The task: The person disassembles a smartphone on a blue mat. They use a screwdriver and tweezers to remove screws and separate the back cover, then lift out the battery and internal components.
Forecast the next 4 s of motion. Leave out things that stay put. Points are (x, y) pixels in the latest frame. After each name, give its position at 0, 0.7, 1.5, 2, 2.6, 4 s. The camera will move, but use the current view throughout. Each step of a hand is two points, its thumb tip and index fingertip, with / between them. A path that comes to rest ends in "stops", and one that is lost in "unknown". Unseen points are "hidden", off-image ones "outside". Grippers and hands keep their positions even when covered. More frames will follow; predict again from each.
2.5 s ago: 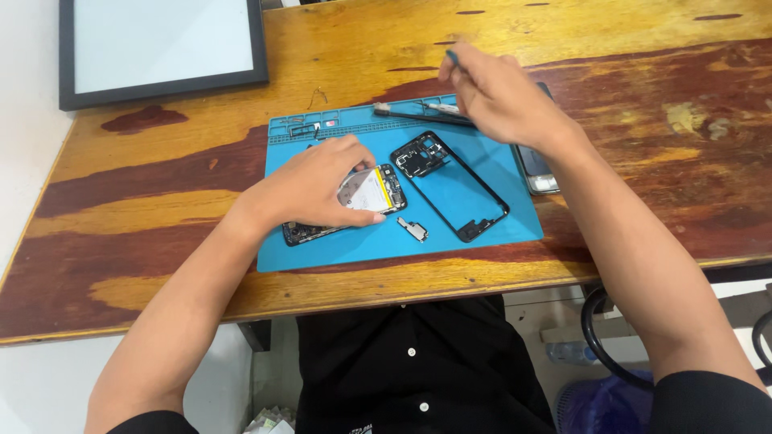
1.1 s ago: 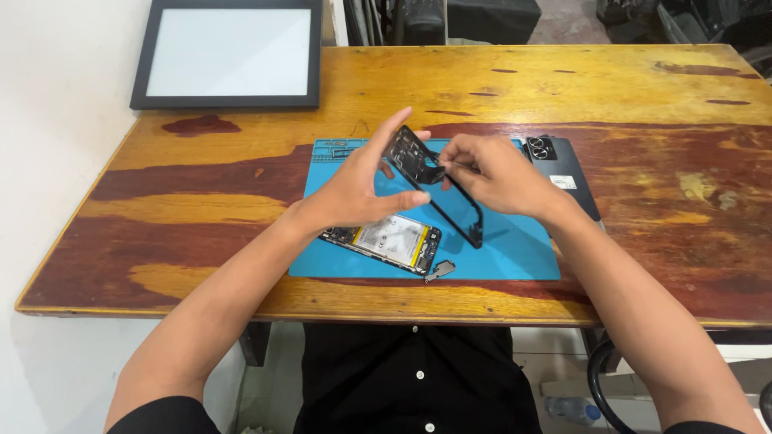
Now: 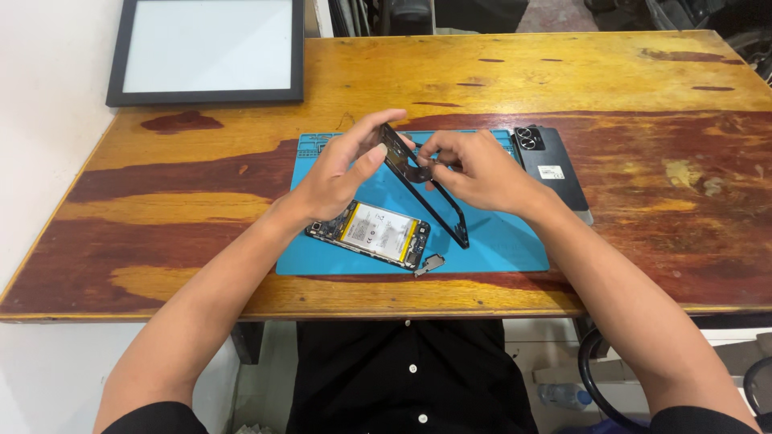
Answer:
black phone midframe: (422, 184) (429, 182) (403, 180) (401, 179) (399, 190) (446, 149)
left hand: (382, 153)/(402, 116) (379, 169)/(405, 116) (401, 166)/(391, 143) (400, 160)/(390, 123) (396, 161)/(388, 127) (387, 143)/(380, 104)
right hand: (432, 166)/(424, 164) (430, 165)/(431, 147) (425, 168)/(424, 150) (423, 166)/(419, 147) (421, 167)/(409, 143) (458, 127)/(463, 120)

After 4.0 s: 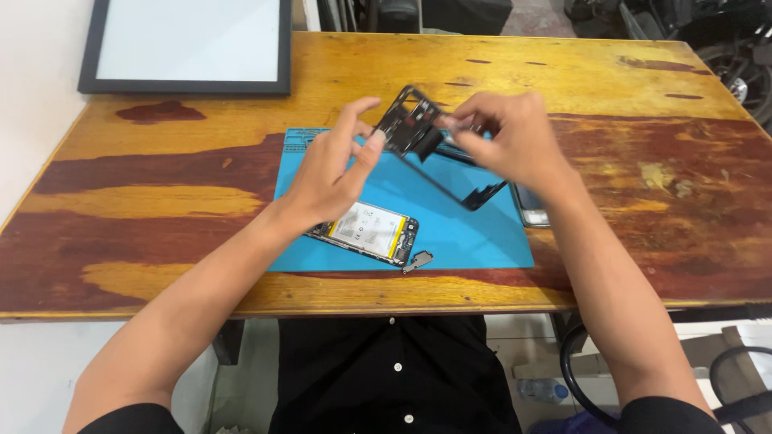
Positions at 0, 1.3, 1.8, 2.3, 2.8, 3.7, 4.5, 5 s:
opened smartphone with exposed battery: (362, 230) (362, 230) (362, 230) (362, 230) (362, 230) (354, 227) (371, 219) (371, 208)
black phone midframe: (440, 147) (522, 176) stops
thin metal pry tool: hidden hidden (397, 180) (411, 181) (410, 182) (462, 188) (462, 188) hidden
left hand: (381, 139)/(374, 101) (404, 173)/(410, 170) (325, 118)/(340, 134) (320, 120)/(318, 128) (321, 182)/(300, 154) (361, 173)/(349, 136) (362, 176)/(354, 162) (372, 181)/(340, 194)
right hand: (449, 127)/(455, 120) (461, 138)/(466, 129) (414, 191)/(396, 177) (438, 182)/(418, 174) (440, 182)/(418, 176) (377, 278)/(375, 207) (396, 260)/(386, 196) (394, 243)/(378, 176)

